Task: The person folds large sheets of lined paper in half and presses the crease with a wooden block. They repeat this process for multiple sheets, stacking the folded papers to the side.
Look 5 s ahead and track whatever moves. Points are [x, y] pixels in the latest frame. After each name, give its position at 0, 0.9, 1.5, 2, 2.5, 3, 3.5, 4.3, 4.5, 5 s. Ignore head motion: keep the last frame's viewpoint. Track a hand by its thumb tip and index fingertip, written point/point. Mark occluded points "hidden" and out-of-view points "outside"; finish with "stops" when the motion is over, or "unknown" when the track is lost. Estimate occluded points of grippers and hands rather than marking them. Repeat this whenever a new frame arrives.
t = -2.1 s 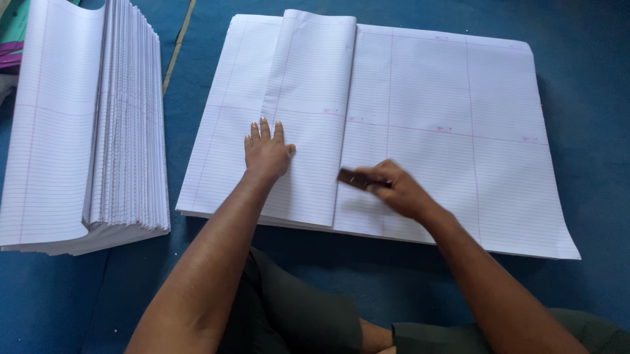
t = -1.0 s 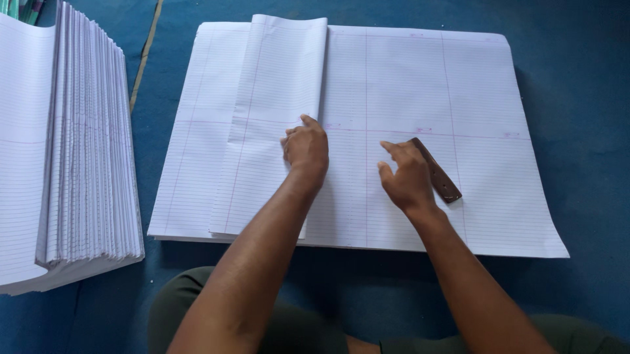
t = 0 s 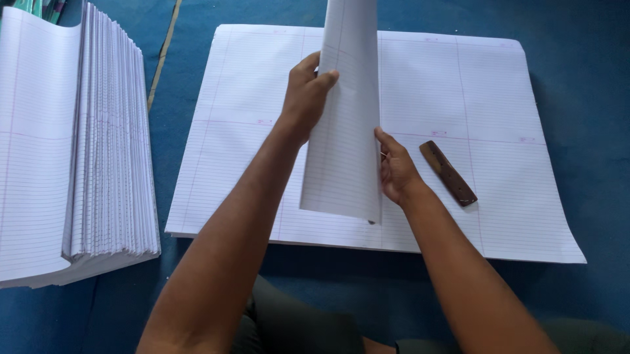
narrow folded bundle of lined paper: [345, 108] [326, 126] [241, 86] [73, 95] [13, 132] [49, 143] [57, 144] [52, 150] [56, 153] [74, 153]
left hand: [333, 75]/[332, 58] [301, 155]/[285, 129] [229, 107]/[213, 74] [122, 107]/[99, 80] [68, 149]/[43, 125] [91, 163]/[69, 136] [102, 169]/[76, 154] [104, 173]/[56, 144] [104, 165]/[73, 116] [123, 146]/[88, 110]
right hand: [378, 128]/[363, 143] [353, 154]/[367, 146] [298, 110]/[311, 102] [195, 116]/[209, 97] [135, 157]/[155, 131] [159, 167]/[175, 147] [159, 162]/[186, 119] [148, 171]/[178, 102] [150, 148]/[152, 103] [176, 125]/[174, 102]

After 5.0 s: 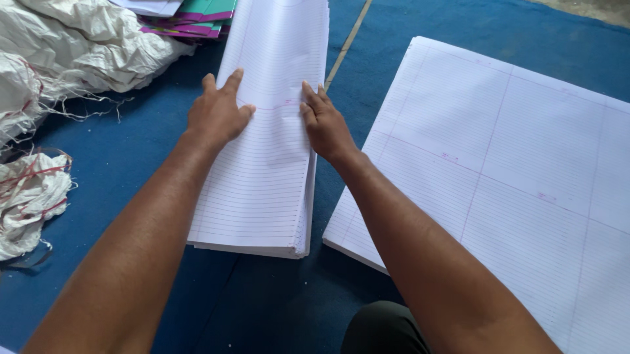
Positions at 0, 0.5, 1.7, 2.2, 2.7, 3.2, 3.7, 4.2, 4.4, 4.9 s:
narrow folded bundle of lined paper: [266, 113] [260, 113] [260, 112] [258, 107] [245, 92] [245, 92] [245, 92] hidden hidden hidden
left hand: [252, 109]/[236, 69] [236, 106]/[218, 78] [232, 104]/[218, 82] [235, 99]/[216, 69] [301, 69]/[293, 45] [378, 132]/[374, 137] [421, 208]/[427, 193] [496, 308]/[505, 283] [507, 324]/[527, 305] [529, 333]/[552, 320]
right hand: [304, 105]/[306, 83] [292, 105]/[297, 84] [288, 114]/[297, 89] [278, 111]/[300, 82] [350, 118]/[364, 111] [438, 166]/[448, 157] [529, 234]/[551, 220] [587, 276]/[605, 260] outside [611, 344]/outside

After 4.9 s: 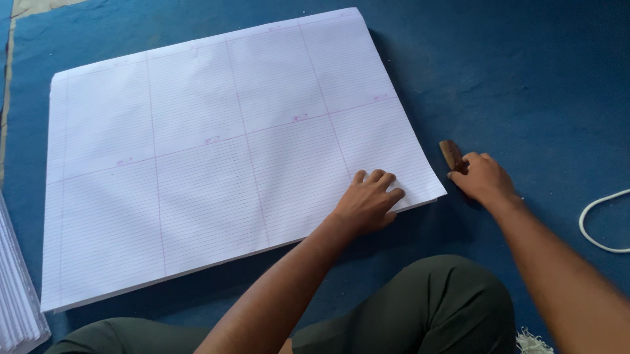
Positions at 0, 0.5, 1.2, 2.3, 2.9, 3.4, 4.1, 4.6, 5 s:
left hand: [393, 215]/[400, 193] [393, 214]/[400, 193] [396, 178]/[398, 173] [324, 128]/[350, 128] [312, 123]/[340, 124] [306, 120]/[336, 121] [374, 118]/[343, 111] [377, 123]/[345, 112] [378, 124]/[342, 106]
right hand: [450, 175]/[467, 162] [426, 178]/[434, 183] [428, 175]/[430, 186] [404, 210]/[430, 223] [412, 228]/[432, 229] [413, 231]/[437, 235] [417, 236]/[438, 239] stops

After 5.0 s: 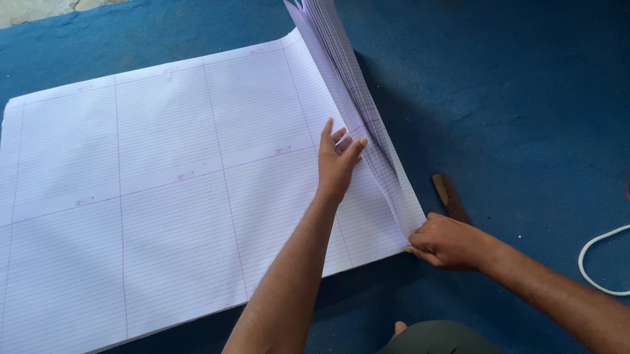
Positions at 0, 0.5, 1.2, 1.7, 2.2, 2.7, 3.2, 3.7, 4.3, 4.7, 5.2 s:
left hand: [365, 138]/[330, 119] [372, 143]/[358, 137] [367, 147]/[356, 138] [366, 159]/[366, 132] [380, 150]/[363, 138] [368, 156]/[355, 129] [378, 145]/[366, 138] [376, 150]/[366, 142] [364, 149]/[362, 153] [363, 148]/[361, 153] [370, 141]/[344, 119]
right hand: [407, 254]/[425, 259] [407, 254]/[423, 258] [407, 254]/[423, 258] [408, 255]/[424, 259] [409, 255]/[424, 259] [408, 255]/[423, 259] [408, 255]/[425, 258] [409, 254]/[424, 259] [412, 261]/[439, 250] [385, 149]/[394, 144] [396, 134]/[390, 145]

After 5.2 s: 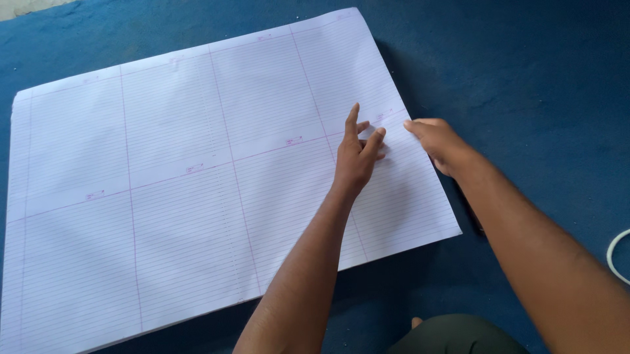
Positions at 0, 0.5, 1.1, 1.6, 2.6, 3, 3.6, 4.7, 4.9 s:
bunch of large lined paper sheets: [220, 164] [220, 164] [232, 155] [249, 150] [239, 147] [211, 154] stops
left hand: [381, 129]/[354, 106] [377, 130]/[373, 123] [370, 101]/[364, 112] [290, 120]/[291, 126] [171, 173]/[168, 175] [131, 184]/[124, 187] [119, 190]/[114, 194] stops
right hand: [408, 122]/[401, 133] [411, 134]/[419, 141] [366, 112]/[377, 123] [305, 130]/[313, 136] [288, 147]/[301, 107] [274, 160]/[287, 113] [271, 161]/[282, 115] [286, 138]/[291, 105] [286, 140]/[291, 106]

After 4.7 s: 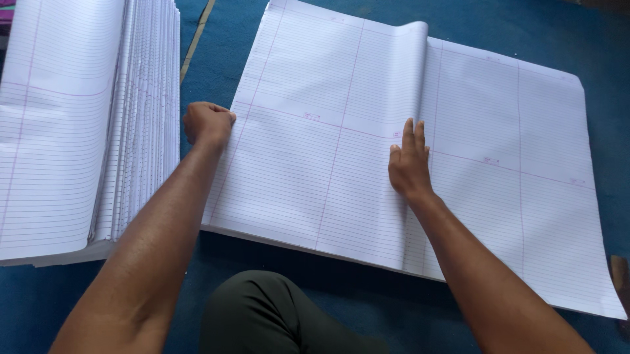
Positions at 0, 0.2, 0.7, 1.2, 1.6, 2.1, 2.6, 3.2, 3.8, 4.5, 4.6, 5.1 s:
brown wooden block: [622, 285] [622, 285] [622, 285] [622, 285] [622, 285] [622, 285] [622, 285] [622, 285] [573, 274] [603, 210] [596, 196] [501, 164]
bunch of large lined paper sheets: [320, 124] [321, 123] [319, 123] [315, 124] [306, 125] [296, 128] [290, 122] [277, 115] [271, 112] [274, 114] [275, 114] [284, 118]
left hand: [232, 117]/[231, 119] [232, 116]/[231, 117] [228, 120]/[227, 121] [342, 137]/[346, 125] [366, 154]/[364, 126] [361, 158]/[365, 132] [342, 152]/[353, 125] [322, 145]/[336, 116] [313, 145]/[328, 117] [318, 146]/[332, 116] [319, 146]/[334, 116] [330, 148]/[348, 120]
right hand: [395, 145]/[413, 119] [390, 146]/[410, 120] [386, 147]/[396, 122] [377, 146]/[387, 122] [369, 149]/[379, 125] [359, 152]/[368, 127] [378, 173]/[384, 149] [494, 199]/[488, 186] [540, 258]/[559, 262] [553, 215]/[562, 211] [544, 200]/[551, 192] [435, 167]/[430, 159]

